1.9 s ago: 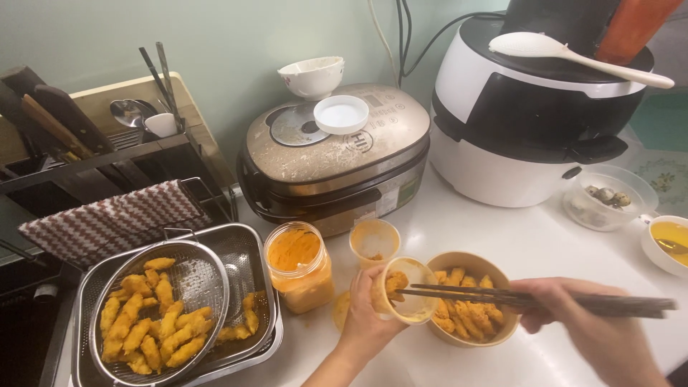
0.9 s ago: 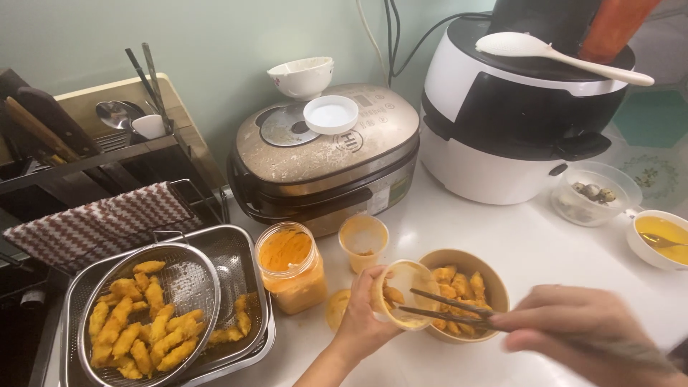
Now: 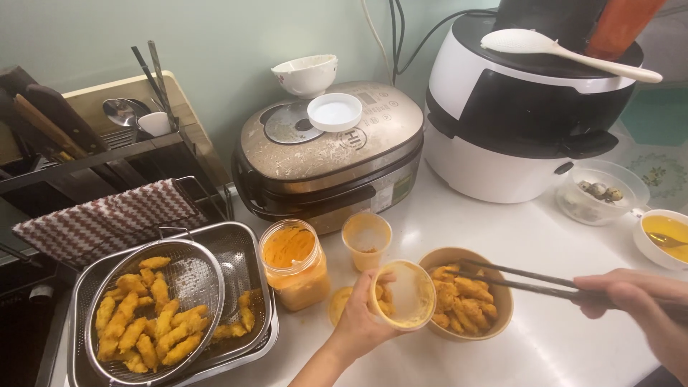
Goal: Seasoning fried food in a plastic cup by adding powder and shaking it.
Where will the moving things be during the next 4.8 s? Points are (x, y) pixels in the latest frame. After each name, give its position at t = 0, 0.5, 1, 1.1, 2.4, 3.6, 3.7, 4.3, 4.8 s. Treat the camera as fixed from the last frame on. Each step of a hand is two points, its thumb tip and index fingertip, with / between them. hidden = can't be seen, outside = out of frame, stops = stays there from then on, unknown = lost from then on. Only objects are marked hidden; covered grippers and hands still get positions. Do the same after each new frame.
translucent plastic shaker cup: (401, 295) (414, 305) (418, 299) (399, 287) (415, 313) (413, 314) (419, 319) (414, 320) (416, 324)
pair of long dark chopsticks: (570, 289) (507, 331) (497, 326) (539, 302) (490, 328) (553, 322) (522, 332) (510, 329) (506, 354)
left hand: (417, 330)/(393, 275) (423, 336)/(404, 279) (430, 329)/(405, 274) (415, 319)/(387, 269) (425, 343)/(409, 284) (425, 340)/(407, 285) (428, 344)/(412, 288) (426, 347)/(410, 289) (426, 351)/(412, 294)
right hand: (604, 279)/(584, 280) (480, 332)/(466, 310) (476, 324)/(465, 308) (530, 292)/(516, 292) (468, 330)/(452, 318) (576, 298)/(546, 310) (509, 327)/(496, 323) (491, 328)/(481, 316) (470, 377)/(454, 350)

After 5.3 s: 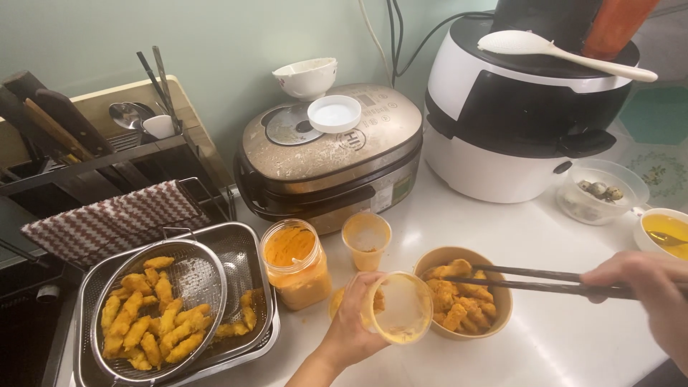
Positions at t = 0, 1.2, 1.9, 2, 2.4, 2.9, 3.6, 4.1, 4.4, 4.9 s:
translucent plastic shaker cup: (398, 307) (354, 216) (188, 198) (120, 225) (27, 350) (9, 379) (12, 379) (20, 379) (24, 376) (6, 378)
pair of long dark chopsticks: (564, 283) (548, 276) (355, 312) (322, 319) (157, 350) (157, 282) (178, 301) (171, 310) (185, 300) (167, 306)
left hand: (405, 333)/(388, 279) (368, 246)/(357, 211) (204, 221)/(184, 179) (139, 248)/(118, 206) (35, 371)/(31, 325) outside/(12, 351) outside/(7, 359) outside/(8, 358) outside/(12, 354) outside/(1, 354)

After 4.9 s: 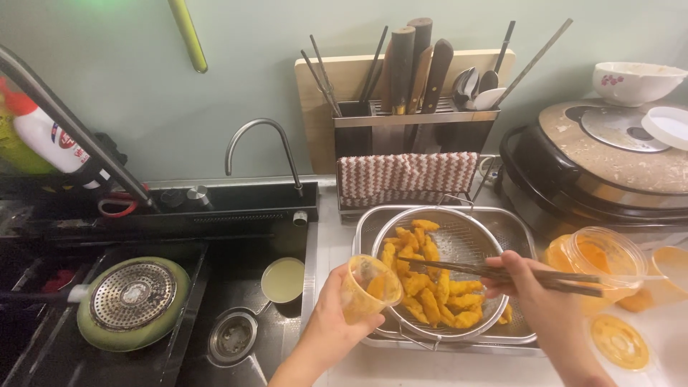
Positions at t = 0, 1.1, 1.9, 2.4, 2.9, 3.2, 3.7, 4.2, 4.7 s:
translucent plastic shaker cup: (370, 289) (370, 292) (375, 282) (356, 274) (370, 282) (369, 280) (371, 284) (357, 294) (373, 286)
pair of long dark chopsticks: (501, 275) (539, 265) (563, 253) (506, 274) (538, 259) (530, 250) (535, 254) (520, 272) (526, 254)
left hand: (381, 318)/(358, 266) (386, 327)/(367, 268) (396, 309)/(364, 254) (382, 300)/(351, 247) (388, 308)/(362, 254) (394, 308)/(361, 246) (391, 310)/(364, 258) (375, 311)/(359, 265) (392, 317)/(371, 261)
right hand: (515, 255)/(496, 261) (547, 252)/(522, 263) (597, 238)/(559, 246) (496, 271)/(488, 262) (565, 240)/(535, 252) (544, 232)/(526, 236) (584, 229)/(544, 244) (499, 273)/(494, 258) (556, 230)/(531, 242)

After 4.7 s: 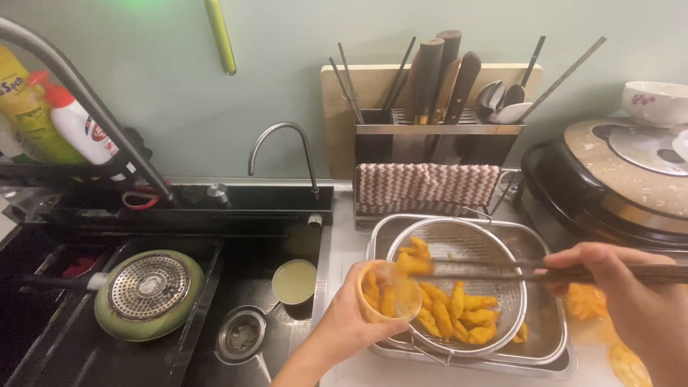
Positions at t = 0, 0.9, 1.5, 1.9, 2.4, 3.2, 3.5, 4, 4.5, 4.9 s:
translucent plastic shaker cup: (388, 293) (385, 291) (380, 279) (440, 316) (577, 311) (624, 321) (628, 322) (633, 325) (657, 321) (646, 320)
pair of long dark chopsticks: (548, 272) (546, 282) (514, 317) (520, 322) (542, 313) stops
small plastic spoon: hidden hidden hidden hidden hidden outside (676, 287) (662, 287) outside outside
left hand: (406, 326)/(386, 268) (405, 319)/(382, 266) (398, 294)/(379, 251) (449, 321)/(436, 273) (620, 347)/(566, 278) (663, 350)/(599, 289) (666, 351)/(603, 290) (673, 355)/(612, 296) outside/(636, 289) outside/(626, 288)
right hand: (580, 249)/(552, 260) (587, 259)/(555, 267) (516, 341)/(502, 309) (514, 360)/(502, 314) (643, 363)/(623, 339) outside outside/(670, 285) outside outside outside

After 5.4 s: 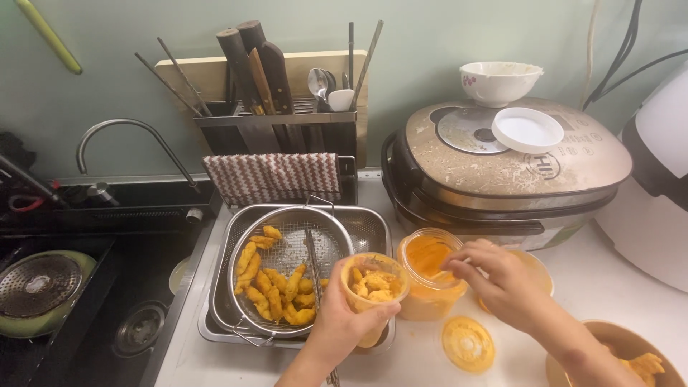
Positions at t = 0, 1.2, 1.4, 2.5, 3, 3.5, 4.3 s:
translucent plastic shaker cup: (374, 292) (390, 299) (392, 305) (442, 354) (442, 352) (443, 352) (436, 352)
round plastic cup lid: (469, 344) (469, 344) (469, 344) (480, 378) (488, 356) (510, 334) (438, 342)
small plastic spoon: (443, 273) (428, 263) (446, 246) (450, 278) stops
left hand: (395, 307)/(370, 261) (408, 306)/(391, 263) (411, 309)/(397, 268) outside/(425, 321) outside/(428, 321) outside/(424, 318) (423, 341)/(424, 329)
right hand: (460, 264)/(451, 262) (496, 270)/(479, 266) (488, 248)/(478, 234) outside/(481, 384) outside/(491, 377) (541, 331)/(534, 313) (454, 357)/(441, 315)

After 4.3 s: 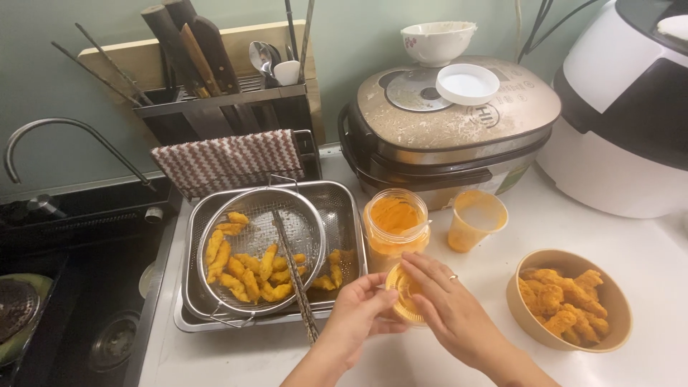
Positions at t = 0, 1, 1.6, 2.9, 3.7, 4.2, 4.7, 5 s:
translucent plastic shaker cup: (407, 298) (407, 302) (412, 318) (254, 273) (254, 268) (258, 269) (262, 255) (273, 243)
round plastic cup lid: (410, 290) (408, 297) (420, 318) (264, 240) (265, 234) (269, 233) (274, 217) (289, 206)
left hand: (394, 290)/(395, 280) (399, 303)/(389, 283) (387, 285)/(401, 296) (192, 253)/(231, 247) (204, 251)/(231, 250) stops
right hand: (422, 297)/(407, 262) (437, 285)/(419, 281) (429, 286)/(406, 293) (292, 245)/(292, 226) (292, 240)/(294, 220) (290, 248)/(292, 225) stops

